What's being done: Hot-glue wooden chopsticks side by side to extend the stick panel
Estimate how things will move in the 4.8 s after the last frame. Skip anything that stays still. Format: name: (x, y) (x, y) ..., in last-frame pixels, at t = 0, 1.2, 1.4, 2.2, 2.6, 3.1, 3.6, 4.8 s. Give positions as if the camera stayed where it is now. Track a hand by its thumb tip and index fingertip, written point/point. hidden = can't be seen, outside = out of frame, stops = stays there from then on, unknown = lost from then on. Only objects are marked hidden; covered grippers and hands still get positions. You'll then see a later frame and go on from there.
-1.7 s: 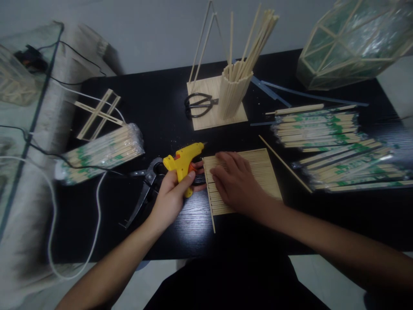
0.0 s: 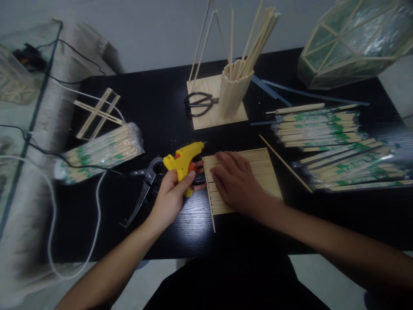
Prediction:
right hand: (216, 176)/(212, 173) (216, 175)/(213, 173) (216, 175)/(213, 173) (215, 176)/(212, 173) (216, 175)/(209, 164) stops

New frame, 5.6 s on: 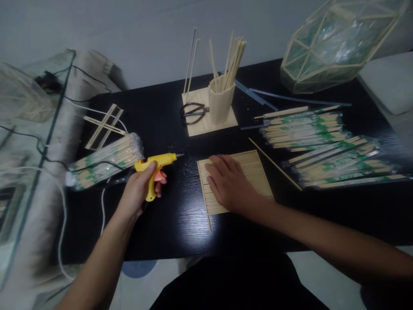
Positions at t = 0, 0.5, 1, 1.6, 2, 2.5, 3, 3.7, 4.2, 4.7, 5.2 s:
yellow hot glue gun: (155, 166) (170, 168) (171, 168) (171, 169) (172, 172) (173, 177) (173, 181) (175, 187) (175, 183) (174, 178) (172, 173)
left hand: (159, 161)/(166, 177) (176, 163)/(177, 181) (180, 164)/(171, 167) (180, 165)/(170, 169) (181, 168)/(171, 173) (182, 173)/(170, 177) (181, 177)/(169, 180) (182, 183)/(170, 188) (182, 179)/(171, 184) (182, 175)/(171, 179) (180, 169)/(171, 173)

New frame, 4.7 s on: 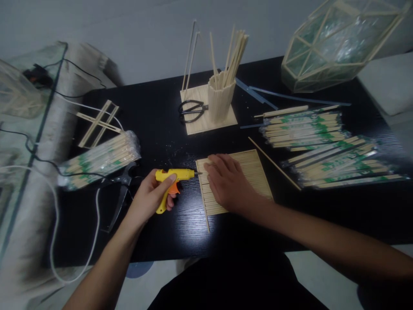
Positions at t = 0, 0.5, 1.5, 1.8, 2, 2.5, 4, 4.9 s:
yellow hot glue gun: (172, 178) (170, 173) (170, 175) (171, 177) (170, 179) (171, 184) (163, 185) (176, 169)
left hand: (180, 175)/(168, 179) (178, 168)/(168, 173) (178, 172)/(168, 176) (179, 174)/(168, 179) (178, 175)/(168, 180) (179, 180)/(169, 185) (171, 178)/(175, 186) (176, 161)/(188, 160)

